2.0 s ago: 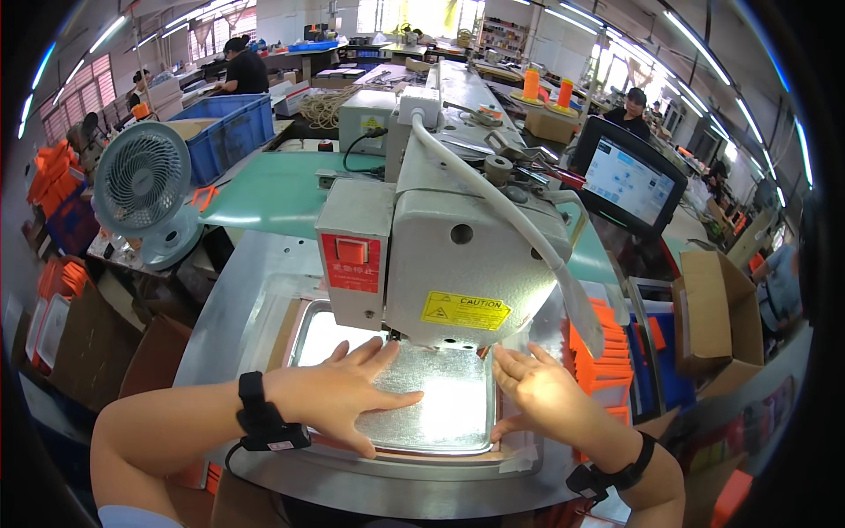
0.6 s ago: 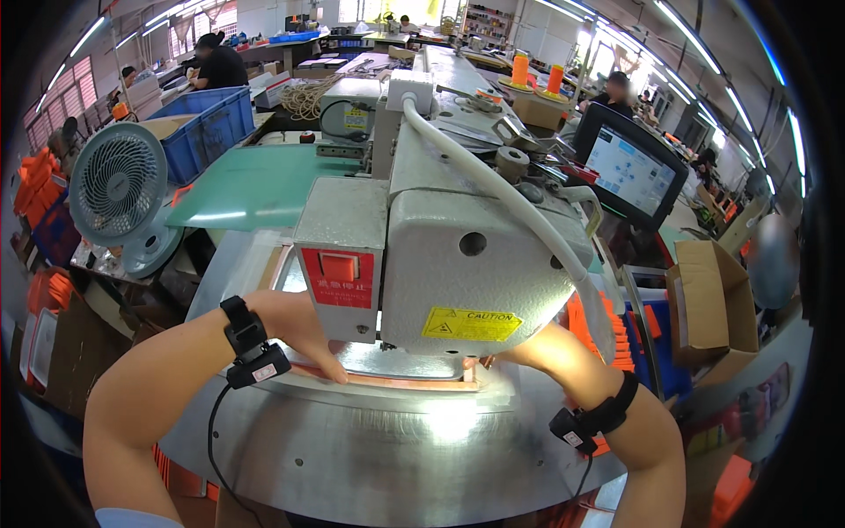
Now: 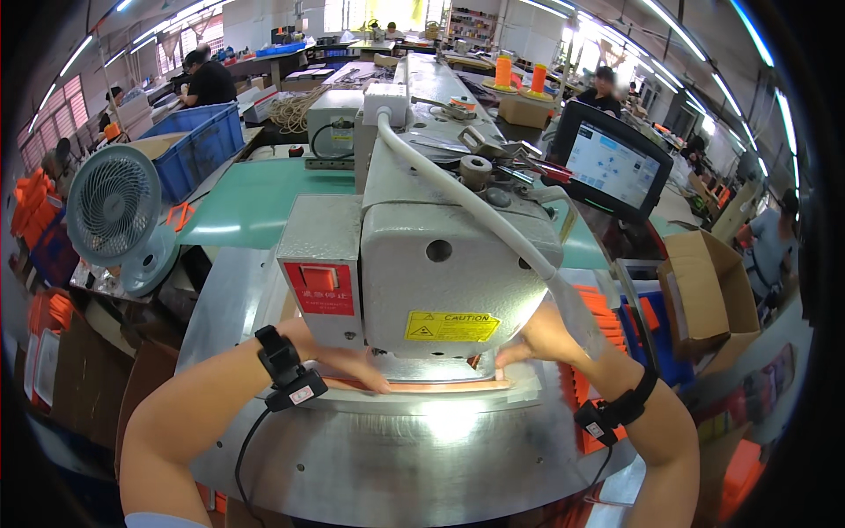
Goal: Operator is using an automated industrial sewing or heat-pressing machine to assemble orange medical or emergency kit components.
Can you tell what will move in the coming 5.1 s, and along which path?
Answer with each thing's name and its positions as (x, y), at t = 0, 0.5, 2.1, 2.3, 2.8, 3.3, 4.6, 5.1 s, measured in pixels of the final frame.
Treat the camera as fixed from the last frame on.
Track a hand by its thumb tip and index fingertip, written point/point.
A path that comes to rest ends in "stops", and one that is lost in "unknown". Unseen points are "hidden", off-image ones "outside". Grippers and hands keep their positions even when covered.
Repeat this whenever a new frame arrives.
orange first-aid case shell with silver lining: (412, 364) (412, 345) (287, 364) (198, 388) (179, 316) (206, 354) (185, 349) (183, 354)
left hand: (388, 394)/(387, 350) (380, 382)/(374, 327) (317, 439)/(281, 397) (196, 446)/(188, 420) (183, 402)/(185, 369) (196, 414)/(200, 373) (232, 402)/(285, 380) (229, 401)/(285, 375)
right hand: (493, 371)/(482, 300) (489, 350)/(485, 312) (406, 414)/(390, 377) (395, 453)/(373, 422) (474, 336)/(477, 343) (405, 454)/(392, 446) (428, 450)/(415, 435) (426, 452)/(415, 440)

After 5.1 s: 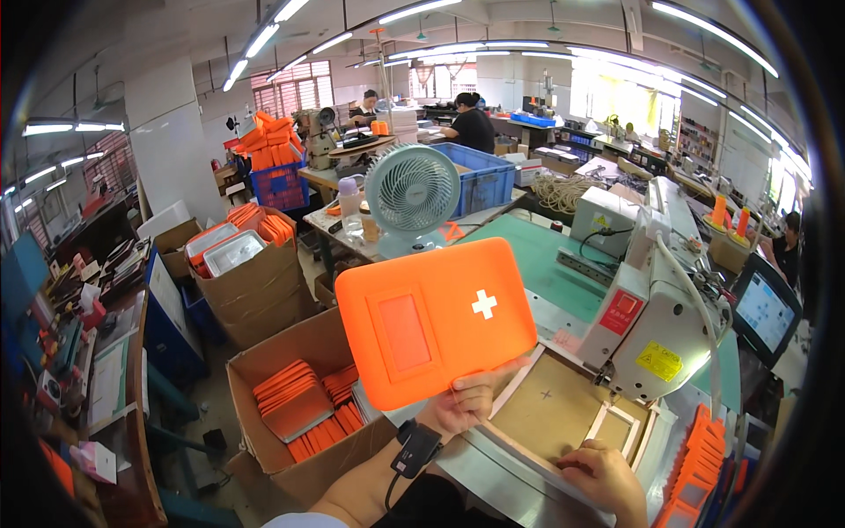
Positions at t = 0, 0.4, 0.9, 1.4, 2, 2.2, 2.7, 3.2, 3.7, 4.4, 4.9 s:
orange first-aid case shell with silver lining: (436, 322) (434, 321) (434, 321) (263, 324) (363, 383) (363, 383) hidden hidden hidden hidden hidden
orange-framed clear window pocket: (684, 519) (684, 519) (684, 519) (684, 519) (684, 519) (684, 519) (684, 519) (684, 519) (684, 519) (678, 522) (703, 512)
left hand: (474, 366)/(523, 370) (473, 366)/(524, 369) (470, 362)/(524, 364) (254, 353)/(258, 342) (318, 375)/(302, 371) (313, 337)/(315, 327) (495, 431)/(512, 413) (562, 480)/(596, 458) (520, 395)/(541, 365) (518, 403)/(543, 365) (525, 427)/(558, 396)
right hand: (565, 475)/(563, 464) (566, 476)/(564, 464) (569, 471)/(565, 459) (576, 470)/(569, 461) (576, 469)/(571, 461) (569, 479)/(567, 465) (680, 381)/(677, 375) (680, 367)/(674, 363) (699, 516)/(703, 508) outside/(690, 509) (691, 526)/(700, 520)

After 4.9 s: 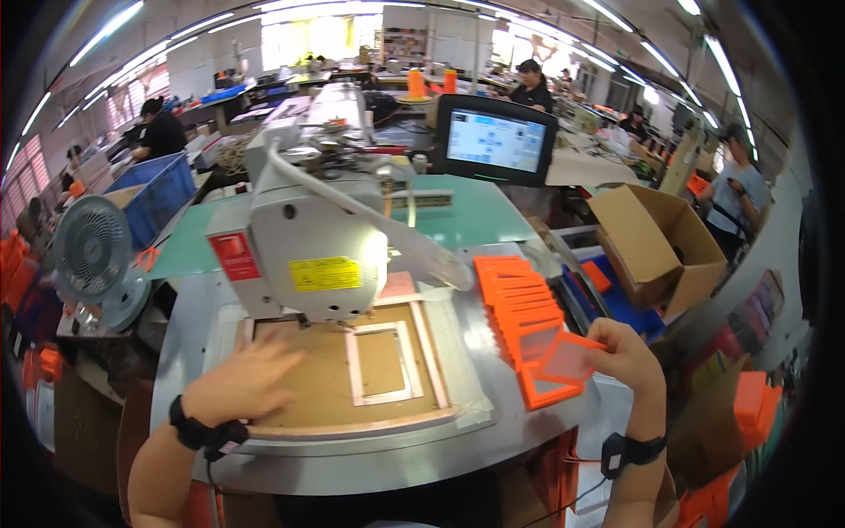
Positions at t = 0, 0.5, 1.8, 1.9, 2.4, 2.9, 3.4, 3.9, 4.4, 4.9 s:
orange-framed clear window pocket: (568, 359) (385, 361) stops
orange first-aid case shell with silver lining: (605, 416) (605, 416) (605, 416) (605, 416) (605, 416) (605, 416) (605, 416) (613, 420) (623, 420) (719, 324)
left hand: (291, 404)/(298, 355) (380, 385)/(389, 393) (355, 396)/(356, 363) (358, 400)/(358, 364) (359, 397)/(365, 350) (329, 405)/(368, 393) (333, 408)/(358, 396) (322, 396)/(350, 386) (300, 404)/(328, 394) (323, 418)/(354, 404)
right hand: (574, 363)/(581, 352) (430, 355)/(433, 353) (400, 342)/(392, 333) (410, 344)/(400, 337) (414, 345)/(397, 337) (412, 379)/(397, 344) (410, 389)/(400, 360) (600, 460)/(607, 456) (617, 453)/(618, 449) (753, 416)/(754, 399)

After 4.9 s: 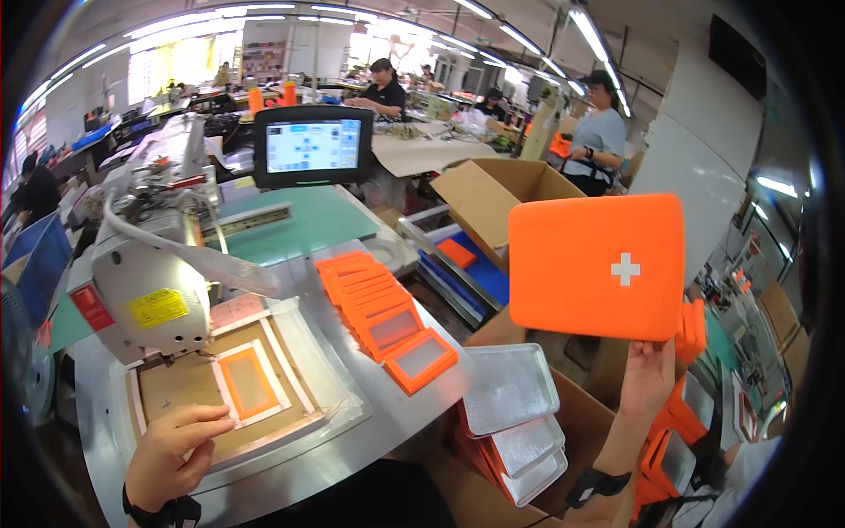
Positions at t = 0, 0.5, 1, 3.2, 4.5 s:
orange first-aid case shell with silver lining: (597, 267) (470, 364) (262, 438) (201, 398) (211, 400)
left hand: (210, 447)/(229, 427) (205, 477)/(193, 433) (256, 521)/(236, 482) (185, 470)/(186, 461) (208, 455)/(210, 368)
right hand: (670, 341)/(664, 325) (562, 410)/(568, 388) (326, 509)/(307, 499) (322, 412)/(307, 404) (317, 428)/(313, 411)

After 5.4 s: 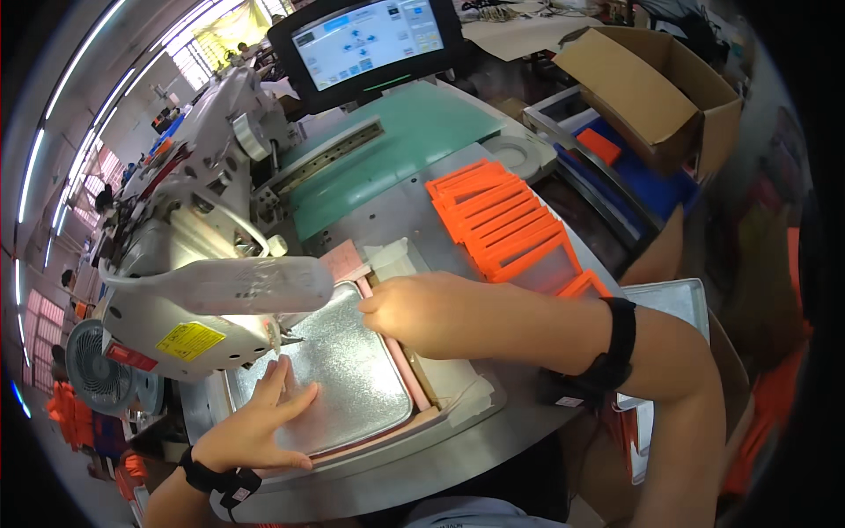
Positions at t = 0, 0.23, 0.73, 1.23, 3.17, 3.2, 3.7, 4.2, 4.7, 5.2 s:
orange first-aid case shell with silver lining: (323, 379) (328, 376) (325, 376) (326, 386) (294, 376) (292, 374) (307, 364) (324, 356) (331, 343) (323, 379)
left hand: (317, 471)/(318, 390) (318, 471)/(318, 393) (330, 463)/(338, 391) (340, 459)/(350, 388) (293, 439)/(305, 370) (291, 436)/(303, 367) (285, 407)/(287, 365) (309, 395)/(305, 347) (310, 390)/(307, 349) (299, 405)/(267, 359)
right hand: (417, 324)/(389, 325) (402, 337)/(400, 333) (431, 381)/(423, 346) (443, 383)/(400, 317) (381, 370)/(364, 320) (377, 369)/(362, 319) (381, 321)/(344, 266) (402, 320)/(360, 250) (409, 307)/(376, 267) (420, 356)/(404, 307)

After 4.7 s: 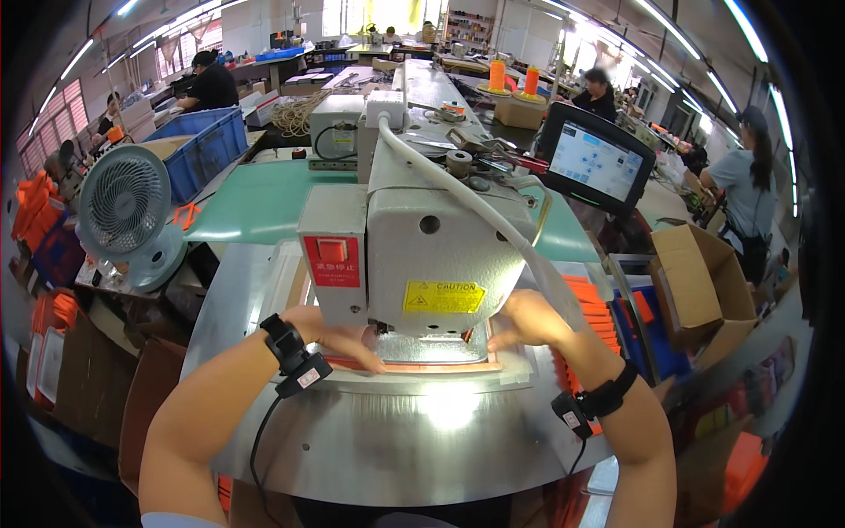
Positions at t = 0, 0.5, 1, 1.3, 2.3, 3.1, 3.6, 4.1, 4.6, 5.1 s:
orange first-aid case shell with silver lining: (412, 346) (398, 373) (356, 375) (342, 356) (211, 317) (233, 300) (183, 344) (202, 370) (181, 364) (186, 365)
left hand: (382, 377)/(381, 339) (361, 385)/(351, 328) (261, 375)/(253, 327) (356, 467)/(298, 388) (214, 385)/(221, 350) (250, 373)/(228, 340) (204, 358)/(218, 334) (232, 361)/(267, 331) (227, 373)/(263, 344) (229, 380)/(257, 367)
right hand: (489, 350)/(477, 306) (487, 389)/(497, 348) (453, 385)/(456, 360) (434, 385)/(438, 362) (471, 325)/(475, 328) (478, 324)/(478, 327) (395, 427)/(388, 418) (403, 458)/(380, 433) (403, 478)/(370, 453) (399, 467)/(378, 456)

